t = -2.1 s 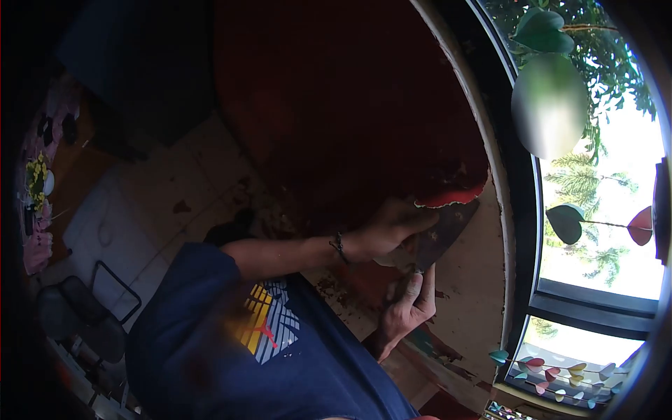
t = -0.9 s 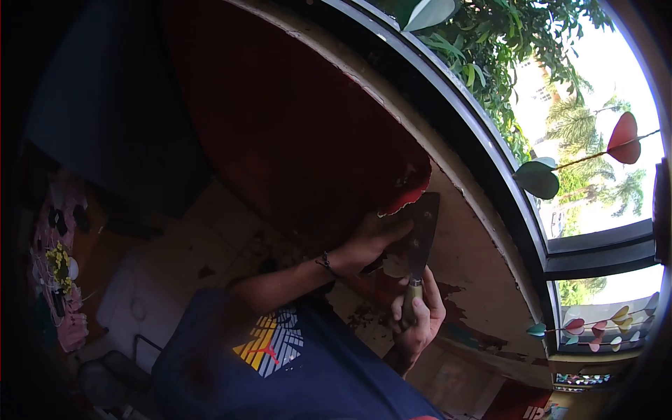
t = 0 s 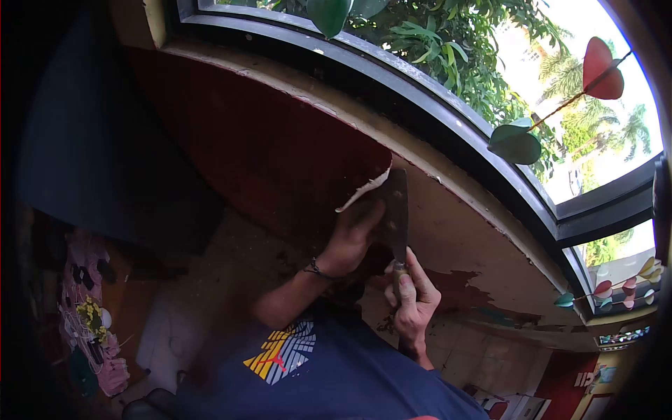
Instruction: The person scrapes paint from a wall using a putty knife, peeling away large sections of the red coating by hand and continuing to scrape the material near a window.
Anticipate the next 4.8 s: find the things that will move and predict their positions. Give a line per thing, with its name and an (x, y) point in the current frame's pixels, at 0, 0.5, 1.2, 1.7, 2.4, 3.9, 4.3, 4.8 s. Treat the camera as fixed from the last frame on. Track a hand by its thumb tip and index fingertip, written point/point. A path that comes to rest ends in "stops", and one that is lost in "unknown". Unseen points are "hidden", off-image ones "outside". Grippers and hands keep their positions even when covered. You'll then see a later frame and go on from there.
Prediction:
metal putty knife with wooden handle: (398, 231) (402, 225) (398, 215) (397, 219) (407, 213) (393, 200) (395, 194) (383, 185)
left hand: (377, 203)/(385, 194) (380, 200)/(396, 199) (380, 194)/(394, 189) (365, 182)/(385, 183) (380, 196)/(403, 211) (362, 175)/(388, 181) (368, 189)/(399, 186) (364, 182)/(392, 185)
right hand: (404, 277)/(405, 248) (414, 268)/(412, 241) (407, 266)/(410, 238) (409, 269)/(411, 238) (417, 273)/(426, 242) (417, 250)/(415, 217) (424, 248)/(420, 214) (406, 243)/(403, 205)

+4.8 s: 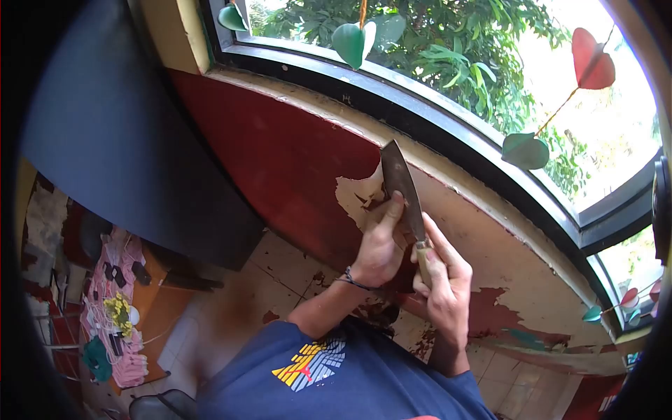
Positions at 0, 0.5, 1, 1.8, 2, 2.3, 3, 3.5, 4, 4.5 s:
metal putty knife with wooden handle: (408, 202) (403, 194) (410, 195) (382, 174) (383, 183) (419, 217) (426, 239) (422, 234) (428, 242) (422, 236)
left hand: (392, 199)/(417, 201) (383, 188)/(408, 193) (393, 193)/(422, 192) (384, 185)/(404, 194) (381, 191)/(402, 197) (410, 223)/(427, 229) (412, 233)/(430, 242) (405, 217)/(427, 231) (410, 224)/(431, 234) (406, 220)/(425, 227)
right hand: (429, 254)/(426, 219) (431, 244)/(425, 211) (434, 247)/(430, 211) (407, 217)/(399, 183) (414, 233)/(405, 202) (434, 261)/(437, 233) (433, 282)/(432, 260) (429, 278)/(434, 251) (432, 284)/(438, 259) (427, 279)/(431, 255)

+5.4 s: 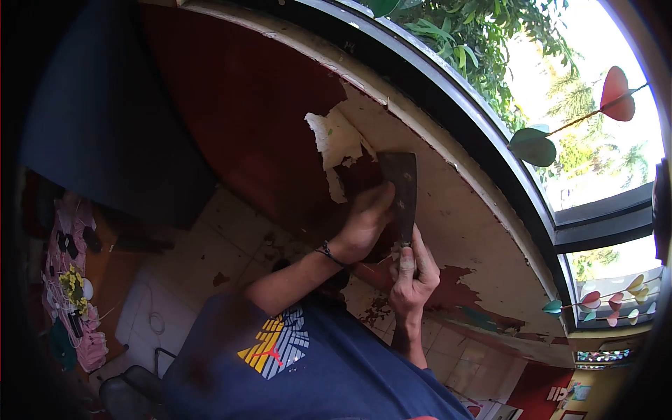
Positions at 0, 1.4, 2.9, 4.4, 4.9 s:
metal putty knife with wooden handle: (404, 205) (404, 217) (410, 222) (402, 212) (395, 204)
left hand: (384, 181)/(403, 191) (393, 202)/(411, 206) (396, 206)/(410, 209) (383, 189)/(402, 200) (376, 184)/(398, 196)
right hand: (405, 248)/(409, 224) (401, 263)/(409, 240) (411, 266)/(417, 246) (402, 259)/(411, 235) (401, 252)/(409, 229)

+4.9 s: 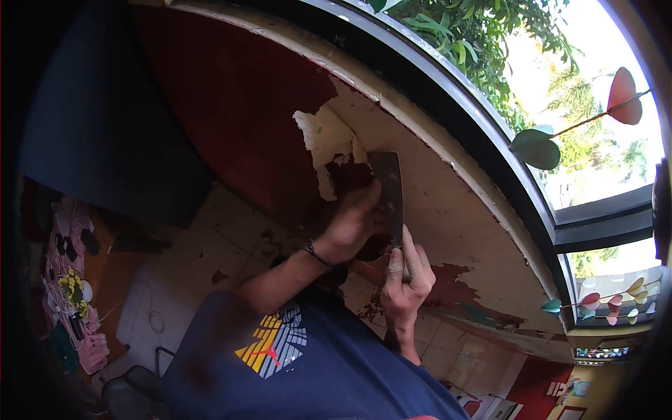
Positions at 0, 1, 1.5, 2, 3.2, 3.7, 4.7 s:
metal putty knife with wooden handle: (392, 204) (389, 201) (399, 204) (380, 182) (382, 193) (392, 204) (387, 202)
left hand: (372, 184)/(395, 196) (370, 179)/(397, 191) (384, 201)/(407, 206) (362, 175)/(386, 189) (370, 182)/(393, 192) (376, 193)/(397, 202) (368, 189)/(394, 193)
right hand: (397, 254)/(406, 230) (397, 247)/(403, 224) (406, 253)/(413, 229) (398, 231)/(403, 205) (396, 244)/(402, 217) (394, 256)/(402, 230) (393, 253)/(401, 226)

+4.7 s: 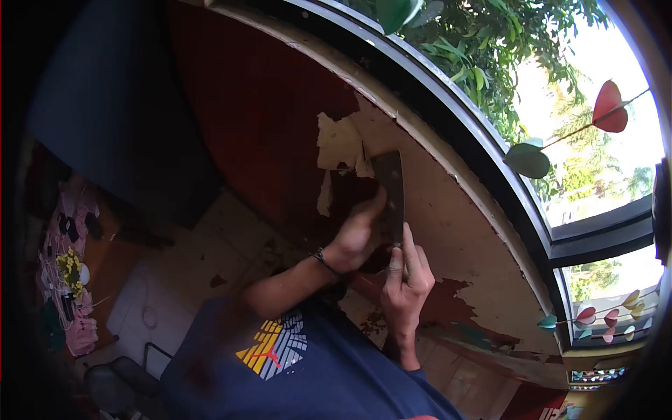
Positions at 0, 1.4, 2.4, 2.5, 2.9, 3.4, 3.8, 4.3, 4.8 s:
metal putty knife with wooden handle: (394, 204) (386, 184) (373, 155) (386, 170) (387, 169) (380, 158) (375, 159) (378, 160) (370, 160)
left hand: (377, 192)/(400, 197) (371, 181)/(389, 187) (355, 147)/(377, 159) (369, 161)/(388, 177) (369, 156)/(390, 173) (358, 141)/(381, 152) (356, 141)/(380, 159) (355, 142)/(374, 150) (351, 143)/(371, 154)
right hand: (397, 251)/(405, 225) (388, 240)/(396, 209) (373, 218)/(384, 182) (383, 233)/(394, 197) (393, 244)/(398, 192) (387, 219)/(392, 173) (381, 223)/(388, 179) (386, 218)/(389, 175) (381, 220)/(383, 177)

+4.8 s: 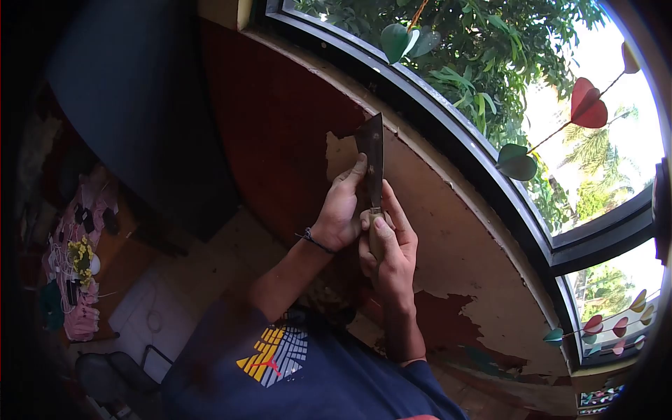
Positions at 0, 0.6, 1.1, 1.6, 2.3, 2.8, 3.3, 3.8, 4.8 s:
metal putty knife with wooden handle: (374, 173) (379, 167) (386, 175) (376, 154) (378, 164) (385, 178) (374, 199) (421, 261) (429, 288)
left hand: (358, 160)/(375, 169) (362, 148)/(381, 164) (365, 155)/(386, 169) (357, 129)/(382, 144) (362, 140)/(382, 154) (369, 152)/(388, 170) (364, 176)/(378, 200) (415, 255)/(419, 266) (421, 276)/(428, 278)
right hand: (382, 223)/(384, 188) (392, 215)/(392, 177) (397, 227)/(398, 190) (388, 204)/(393, 168) (382, 217)/(390, 179) (387, 230)/(396, 194) (370, 251)/(381, 221) (420, 298)/(418, 280) (437, 313)/(431, 296)

